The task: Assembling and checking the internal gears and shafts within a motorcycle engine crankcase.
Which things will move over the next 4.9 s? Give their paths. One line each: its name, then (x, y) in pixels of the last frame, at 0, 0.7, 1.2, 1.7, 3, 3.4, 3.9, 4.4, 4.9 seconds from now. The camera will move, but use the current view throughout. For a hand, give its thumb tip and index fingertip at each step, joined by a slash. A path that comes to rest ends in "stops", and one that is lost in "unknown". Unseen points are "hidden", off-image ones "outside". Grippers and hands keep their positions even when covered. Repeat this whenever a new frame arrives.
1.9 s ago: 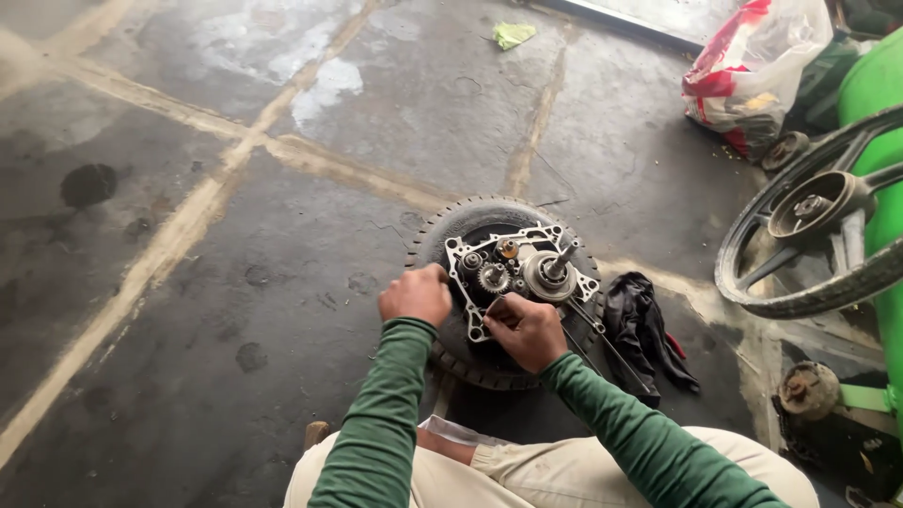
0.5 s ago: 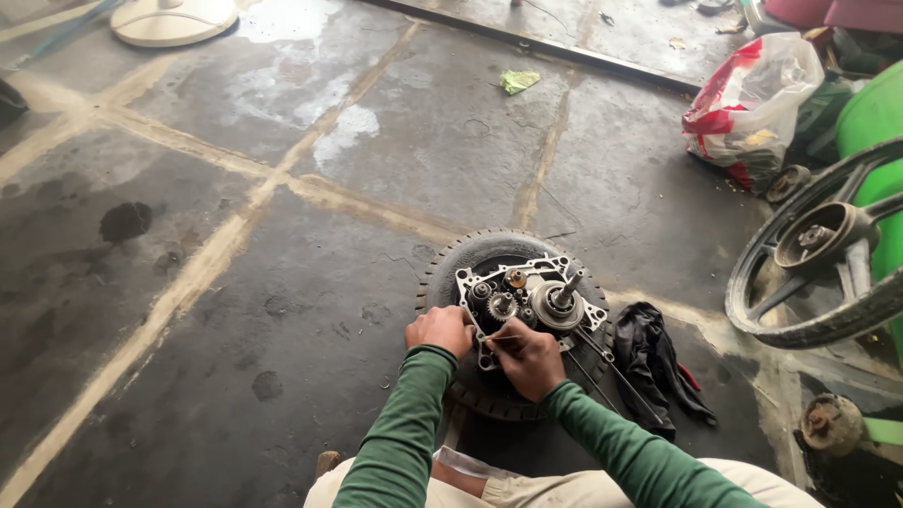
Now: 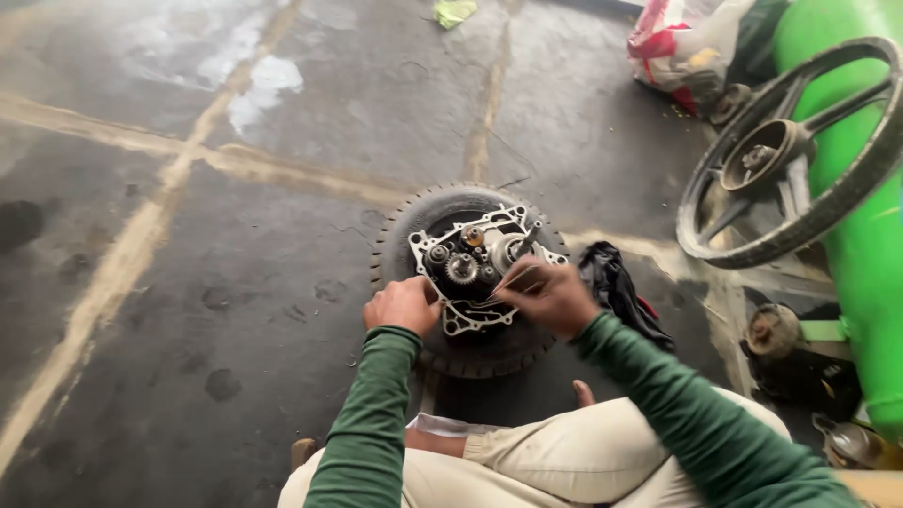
thin metal scraper blade: (514, 279) (518, 315) (506, 331) (492, 338) (505, 332) (490, 332) (481, 318) (506, 320) (482, 352)
right hand: (498, 302)/(502, 295) (510, 321)/(503, 314) (505, 333)/(494, 327) (480, 336)/(475, 330) (500, 333)/(489, 323) (490, 330)/(479, 322) (472, 318)/(465, 312) (494, 323)/(490, 316) (478, 340)/(467, 331)

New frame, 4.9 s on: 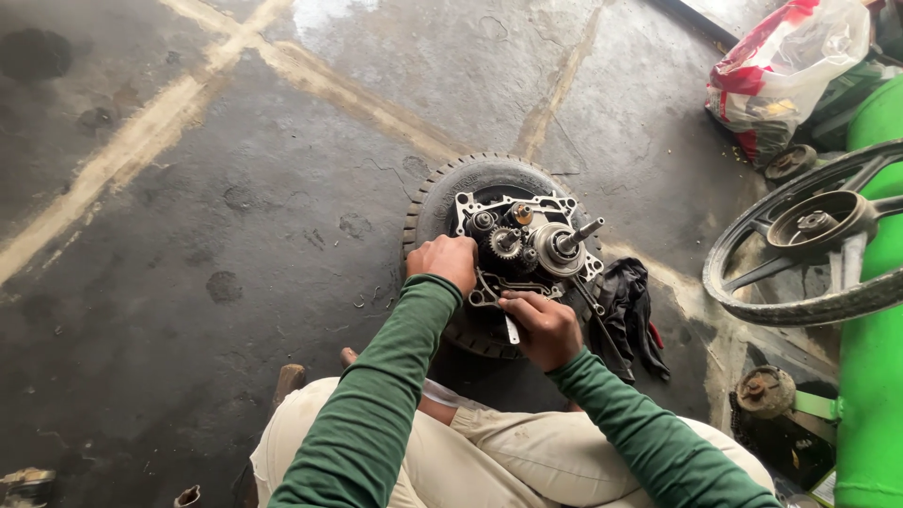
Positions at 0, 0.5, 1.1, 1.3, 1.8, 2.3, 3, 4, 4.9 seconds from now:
thin metal scraper blade: (511, 326) (541, 294) (549, 295) (551, 295) (550, 297) (532, 307) (528, 294) (521, 301) (559, 276)
left hand: (461, 268)/(468, 259) (472, 271)/(477, 263) (494, 293)/(505, 292) (495, 288)/(499, 294) (497, 291)/(489, 288) (439, 250)/(430, 249) (451, 259)/(444, 250) (481, 286)/(486, 277) (491, 292)/(487, 282)
right hand: (509, 313)/(502, 301) (527, 293)/(526, 285) (536, 292)/(537, 282) (539, 292)/(541, 286) (538, 296)/(540, 289) (526, 306)/(521, 295) (513, 292)/(510, 281) (512, 297)/(508, 286) (537, 279)/(537, 273)

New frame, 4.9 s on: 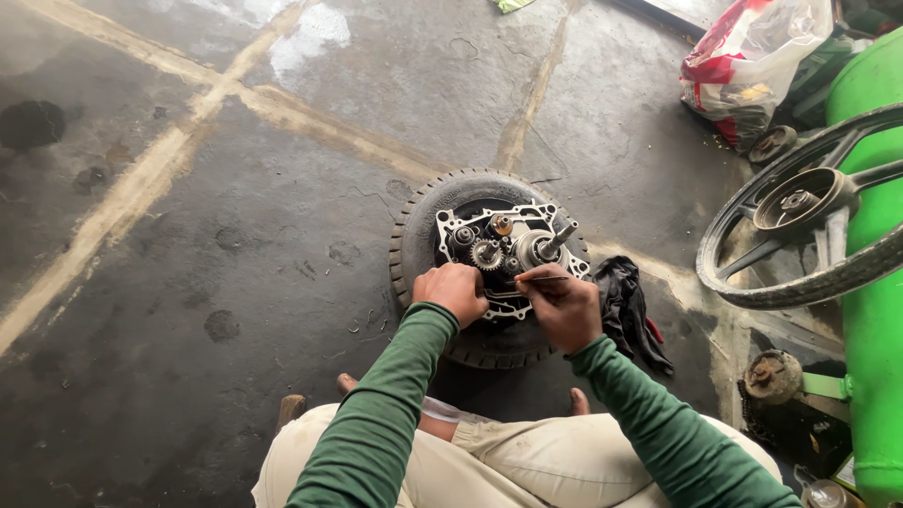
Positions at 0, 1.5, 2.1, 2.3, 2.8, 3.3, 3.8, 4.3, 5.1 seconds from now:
thin metal scraper blade: (542, 279) (505, 324) (522, 313) (526, 307) (529, 307) (524, 299) (516, 309) (507, 316) (537, 293)
left hand: (480, 303)/(475, 293) (471, 298)/(476, 290) (474, 300)/(478, 292) (476, 297)/(479, 290) (481, 299)/(471, 292) (476, 302)/(466, 290) (431, 251)/(421, 257) (469, 298)/(475, 290) (467, 299)/(476, 291)
right hand: (521, 285)/(520, 279) (500, 319)/(492, 305) (511, 308)/(505, 300) (515, 303)/(511, 295) (516, 304)/(513, 296) (510, 299)/(509, 291) (501, 306)/(499, 299) (500, 313)/(491, 302) (524, 292)/(518, 286)

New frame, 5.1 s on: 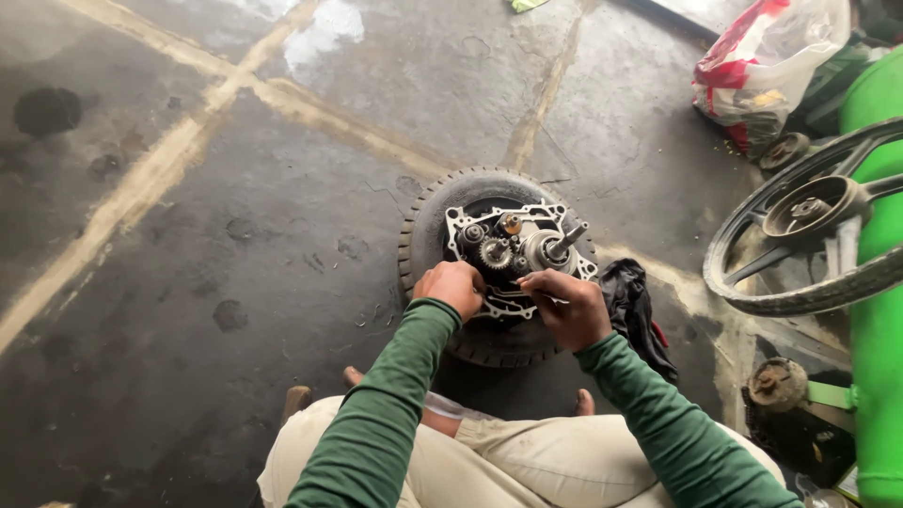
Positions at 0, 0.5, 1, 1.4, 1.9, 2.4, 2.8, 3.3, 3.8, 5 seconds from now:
thin metal scraper blade: (545, 295) (546, 303) (539, 306) (525, 312) (513, 323) (524, 302) (518, 299) (519, 289) (506, 289) (539, 317)
left hand: (473, 299)/(482, 291) (483, 299)/(485, 294) (485, 297)/(474, 292) (470, 281)/(457, 275) (438, 266)/(432, 258) (447, 261)/(426, 261) (457, 275)/(437, 267) (462, 279)/(445, 271) (463, 285)/(454, 275) (476, 295)/(475, 282)
right hand: (531, 293)/(526, 287) (533, 300)/(527, 292) (523, 304)/(520, 296) (510, 309)/(509, 301) (511, 321)/(498, 310) (511, 304)/(510, 297) (502, 305)/(503, 298) (504, 299)/(506, 293) (492, 297)/(493, 291) (529, 316)/(526, 309)

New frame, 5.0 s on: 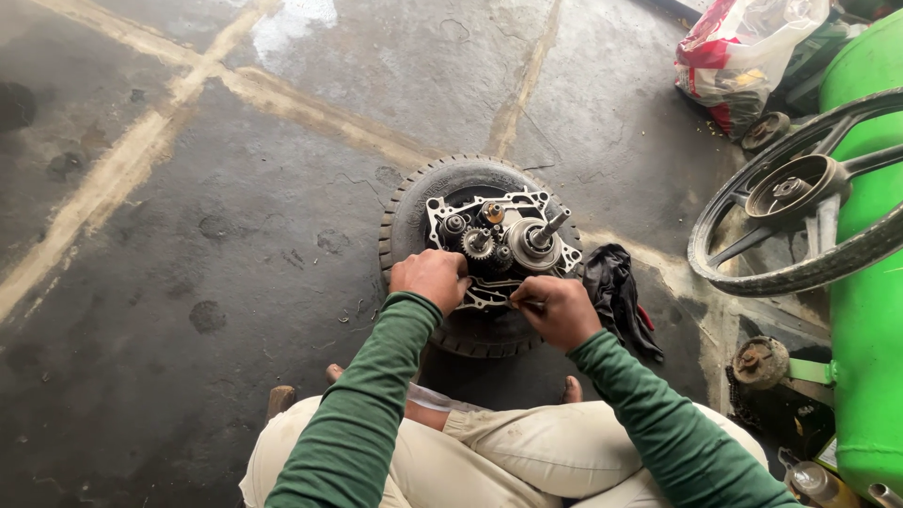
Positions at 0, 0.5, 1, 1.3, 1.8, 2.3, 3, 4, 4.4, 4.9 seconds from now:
thin metal scraper blade: (529, 303) (525, 312) (533, 291) (559, 271) (531, 293) (542, 295) (526, 303) (509, 319) (526, 307) (509, 327)
left hand: (465, 283)/(463, 270) (469, 290)/(469, 283) (501, 304)/(500, 292) (497, 300)/(494, 293) (487, 303)/(486, 292) (488, 303)/(486, 292) (493, 297)/(491, 292) stops
right hand: (519, 303)/(516, 296) (516, 308)/(511, 298) (517, 299)/(515, 290) (532, 278)/(532, 270) (513, 301)/(515, 294) (527, 299)/(525, 290) (513, 303)/(513, 295) (505, 313)/(502, 304) (516, 306)/(516, 295) (507, 315)/(504, 306)

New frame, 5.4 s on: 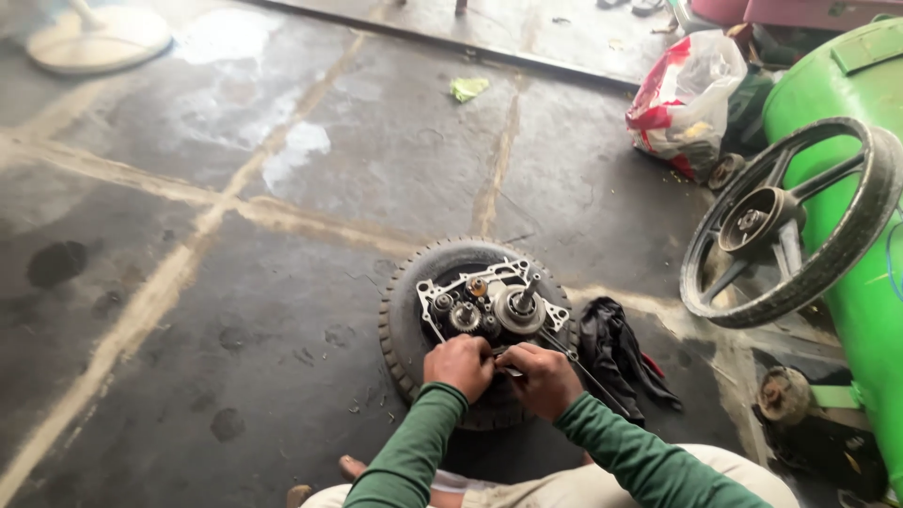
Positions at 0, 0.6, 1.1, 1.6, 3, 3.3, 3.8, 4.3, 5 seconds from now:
thin metal scraper blade: (509, 370) (531, 345) (520, 348) (511, 371) (517, 357) (523, 348) (524, 347) (522, 348) (511, 368)
left hand: (490, 357)/(487, 357) (489, 366)/(475, 356) (452, 372)/(441, 374) (469, 364)/(465, 358) (470, 364)/(465, 360) (480, 362)/(480, 359) (480, 359)/(475, 359) (480, 364)/(470, 360) (463, 355)/(456, 351)
right hand: (507, 371)/(502, 361) (519, 340)/(518, 333) (509, 355)/(508, 346) (503, 373)/(499, 363) (502, 365)/(497, 357) (508, 355)/(507, 347) (514, 355)/(510, 345) (513, 354)/(511, 346) (502, 369)/(498, 360)

